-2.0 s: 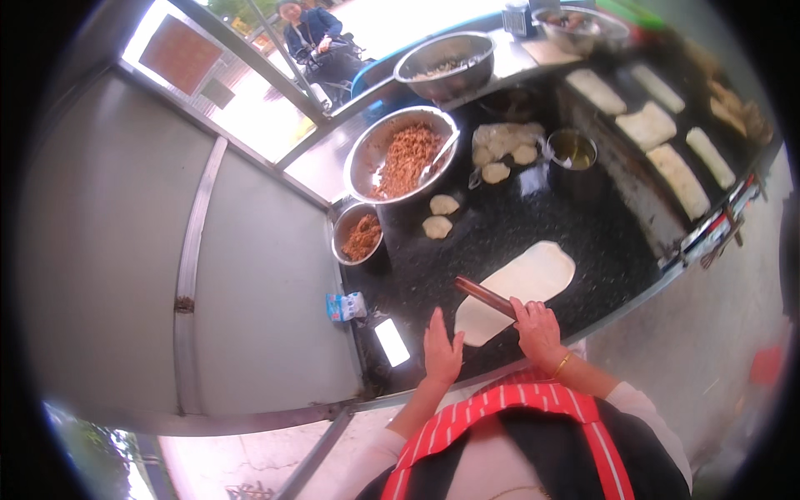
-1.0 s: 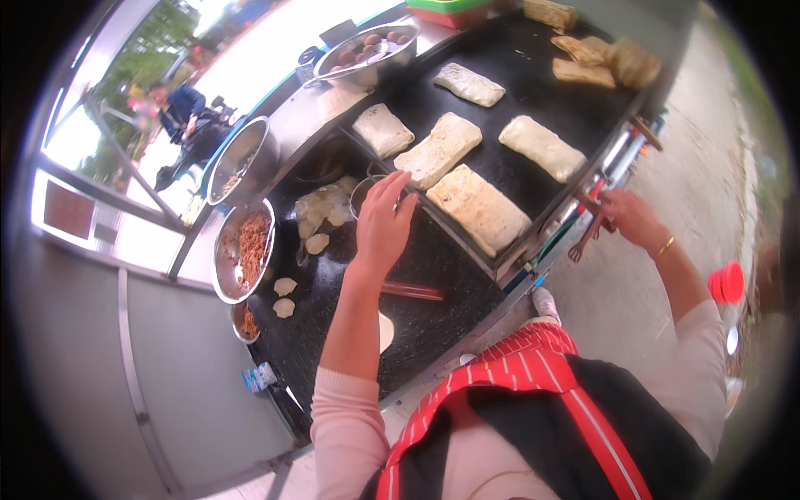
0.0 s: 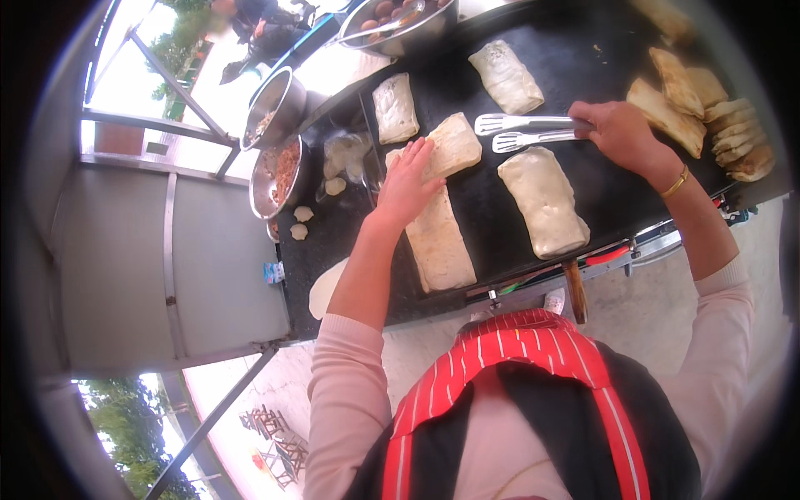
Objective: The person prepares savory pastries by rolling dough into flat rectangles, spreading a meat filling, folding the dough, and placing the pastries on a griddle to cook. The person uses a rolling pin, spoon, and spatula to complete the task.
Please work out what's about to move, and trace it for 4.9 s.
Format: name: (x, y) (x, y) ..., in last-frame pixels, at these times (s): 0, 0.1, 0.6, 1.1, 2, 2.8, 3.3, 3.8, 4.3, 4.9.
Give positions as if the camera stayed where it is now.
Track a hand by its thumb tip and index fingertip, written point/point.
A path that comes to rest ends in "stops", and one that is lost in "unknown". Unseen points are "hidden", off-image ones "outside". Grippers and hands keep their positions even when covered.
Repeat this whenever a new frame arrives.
metal tongs: (535, 130) (524, 133) (510, 108) (636, 147) (494, 201) (702, 299) (669, 338) (621, 288) (636, 314) (657, 371)
rectangular sesame pastry: (442, 147) (443, 147) (436, 125) (433, 134) (463, 190) (691, 298) (656, 351) (610, 279) (592, 243) (592, 243)
wire oven rack with wooden handle: (574, 287) (574, 287) (574, 287) (574, 287) hidden (571, 268) (585, 365) (589, 379) (586, 382) (592, 397)
left hand: (443, 184)/(429, 143) (445, 182)/(431, 140) (415, 148)/(428, 118) (415, 140)/(436, 118) (423, 189)/(448, 162) (585, 285)/(584, 288) (589, 409)/(591, 410) (597, 428)/(598, 428) (595, 431)/(595, 430) (586, 427)/(590, 425)
right hand: (580, 129)/(580, 121) (567, 131)/(568, 122) (558, 115)/(560, 122) (662, 203)/(659, 200) (534, 246)/(544, 214) (711, 345)/(714, 330) (687, 365)/(692, 351) (619, 299)/(628, 289) (649, 326)/(653, 314) (668, 390)/(675, 378)

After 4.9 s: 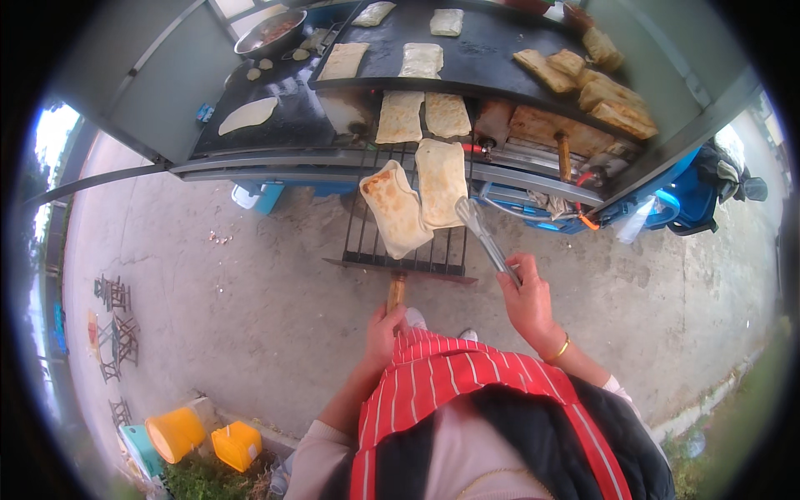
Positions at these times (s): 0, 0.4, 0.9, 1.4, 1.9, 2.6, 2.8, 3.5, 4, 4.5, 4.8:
metal tongs: (488, 239) (435, 170) (400, 142) (416, 149) (429, 119) (503, 157) (489, 175) (482, 170) (485, 147) (492, 176) (482, 126)
wire oven rack with wooden handle: (408, 212) (408, 192) (417, 205) (413, 207) (407, 195) (403, 170) (408, 166) stops
rectangular lightly baked pastry: (400, 117) (400, 117) (392, 114) (412, 132) (403, 107) stops
rectangular pastry with grill marks: (442, 182) (442, 182) (442, 182) (442, 182) (442, 182) (442, 182) (442, 182) (441, 154) (450, 137) (433, 136) (433, 136)
left hand: (398, 305)/(404, 311) (408, 291)/(408, 296) (436, 326)/(429, 322) (431, 309)/(425, 308) (420, 301)/(416, 305) (409, 286)/(408, 286) (410, 280)/(408, 282) (415, 276)/(412, 278) (413, 278)/(412, 276) (411, 278)/(404, 280) (411, 281)/(403, 285)
right hand: (502, 276)/(511, 263) (457, 196)/(462, 196) (400, 160)/(400, 168) (435, 173)/(439, 171) (443, 150)/(443, 136) (507, 192)/(515, 181) (500, 207)/(506, 199) (503, 190)/(497, 190) (522, 163)/(514, 150) (549, 176)/(525, 162) (521, 137)/(514, 127)

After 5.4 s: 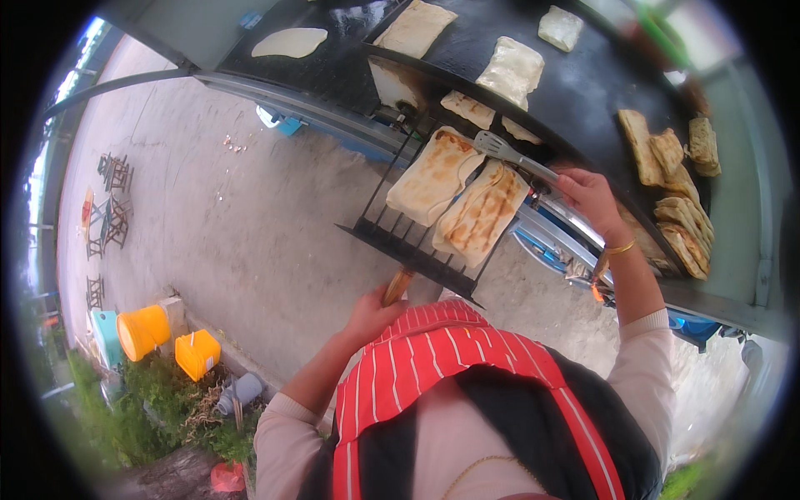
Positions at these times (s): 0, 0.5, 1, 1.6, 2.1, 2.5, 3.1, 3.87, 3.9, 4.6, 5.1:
wooden rolling pin: (390, 26) (390, 26) (390, 26) (390, 26) (390, 26) (390, 26) (390, 26) (390, 26) (390, 26) (359, 41) (306, 42)
flat raw dough sheet: (290, 43) (290, 43) (290, 43) (290, 43) (290, 43) (290, 43) (290, 43) (290, 47) (293, 49) (302, 60) (297, 57)
metal tongs: (519, 159) (465, 171) (474, 225) (521, 227) (575, 239) (562, 241) (489, 174) (443, 115) (443, 115) (443, 115) hidden
wire oven rack with wooden handle: (444, 210) (438, 212) (437, 206) (458, 177) (504, 154) (469, 138) (466, 137) (466, 137) (466, 137) hidden hidden
rectangular pastry with browned end: (435, 176) (410, 181) (426, 163) (426, 163) hidden hidden hidden hidden hidden hidden hidden
left hand: (405, 304)/(396, 299) (405, 304)/(393, 299) (408, 297)/(396, 291) (412, 265)/(401, 264) (416, 141)/(434, 161) (407, 152)/(404, 151) (265, 198)/(268, 196) (297, 72)/(305, 52) (298, 73)/(306, 53) (279, 71)/(300, 50) (331, 57)/(357, 48)
right hand: (557, 177)/(551, 179) (514, 180)/(504, 175) (518, 256)/(507, 235) (525, 272)/(536, 261) (565, 284)/(575, 276) (566, 291)/(578, 276) (514, 175)/(531, 184) (300, 75)/(322, 53) (301, 76)/(323, 55) (350, 81)/(367, 74) (295, 83)/(315, 71)

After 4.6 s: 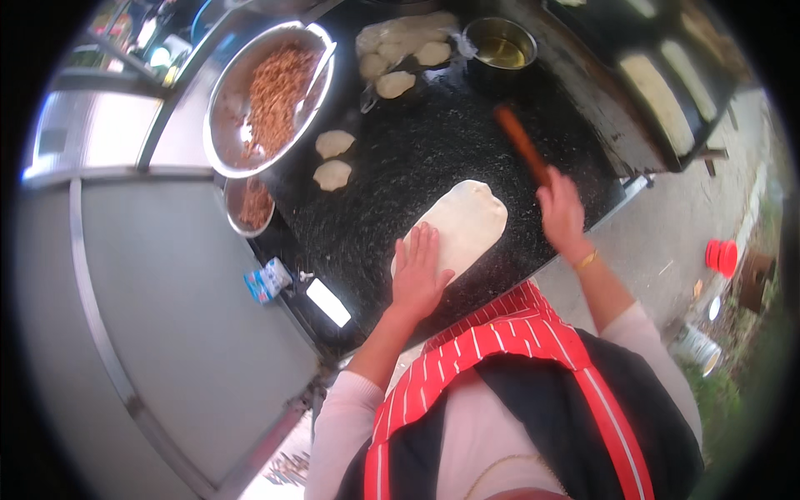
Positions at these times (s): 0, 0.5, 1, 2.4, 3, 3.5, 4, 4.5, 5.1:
wooden rolling pin: (526, 150) (497, 216) (524, 197) (423, 284) (423, 270) (421, 260) (408, 236) (457, 274) (491, 222)
left hand: (449, 271)/(432, 230) (513, 196)/(521, 158) (536, 165)/(542, 132) (415, 258)/(423, 232) (394, 278)/(362, 262) (391, 265)/(361, 250) (375, 235)/(347, 220) (432, 295)/(432, 276) (458, 231)/(433, 205)
right hand: (542, 192)/(549, 169) (506, 258)/(518, 225) (521, 238)/(537, 206) (449, 306)/(445, 280) (445, 234)/(434, 202) (437, 213)/(419, 180) (414, 184)/(401, 150) (492, 254)/(473, 240) (509, 191)/(508, 161)

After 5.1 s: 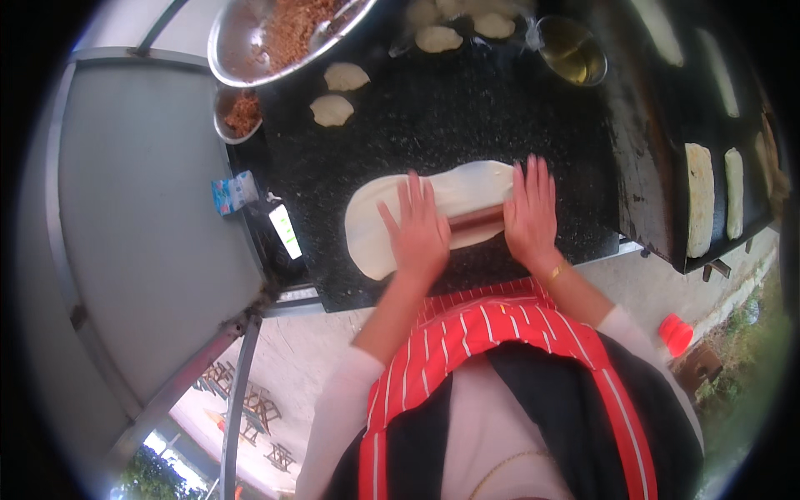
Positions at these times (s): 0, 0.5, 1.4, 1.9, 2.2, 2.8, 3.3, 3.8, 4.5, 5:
wooden rolling pin: (476, 219) (466, 186) (479, 200) (466, 228) (408, 212) (421, 253) (395, 219) (384, 211) (450, 200) (456, 192)
left hand: (440, 211)/(423, 176) (423, 166)/(405, 133) (442, 202)/(429, 171) (418, 246)/(429, 229) (373, 203)/(354, 179) (391, 275)/(385, 254) (361, 215)/(334, 190) (362, 214)/(342, 186) (419, 183)/(398, 148) (422, 180)/(409, 146)
right hand: (507, 192)/(519, 163) (491, 148)/(498, 113) (512, 169)/(516, 139) (507, 231)/(502, 211) (432, 184)/(432, 154) (463, 249)/(452, 227) (416, 185)/(407, 150) (399, 187)/(390, 148) (482, 173)/(499, 140) (488, 164)/(498, 129)

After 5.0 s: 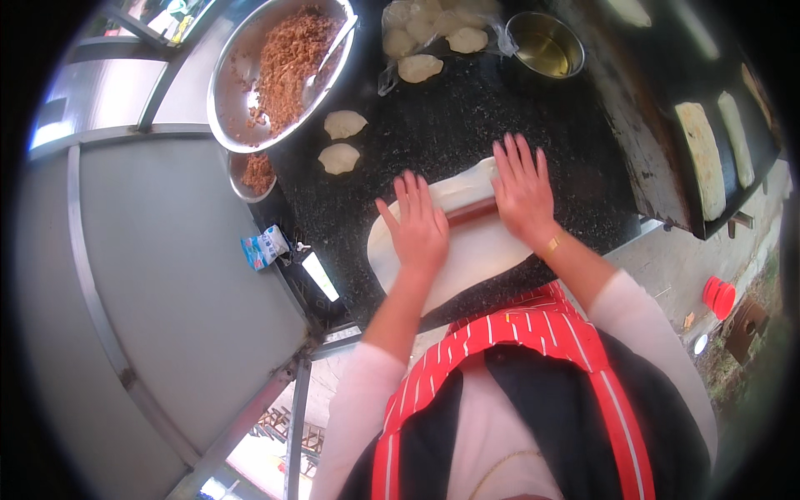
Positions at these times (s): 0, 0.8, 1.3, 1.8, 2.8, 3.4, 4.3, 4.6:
wooden rolling pin: (471, 212) (483, 201) (545, 257) (402, 221) (434, 234) (465, 262) (524, 260) (550, 234)
left hand: (437, 207)/(418, 177) (443, 196)/(421, 166) (502, 284)/(526, 260) (365, 200)/(331, 180) (466, 226)/(479, 191) (465, 228)/(480, 200) (548, 219)/(571, 185) (589, 188)/(607, 157)
right hand: (496, 178)/(498, 142) (507, 155)/(506, 122) (578, 249)/(576, 231) (418, 182)/(412, 146) (452, 276)/(457, 250) (479, 299)/(488, 277) (523, 292)/(545, 271) (551, 265)/(568, 246)

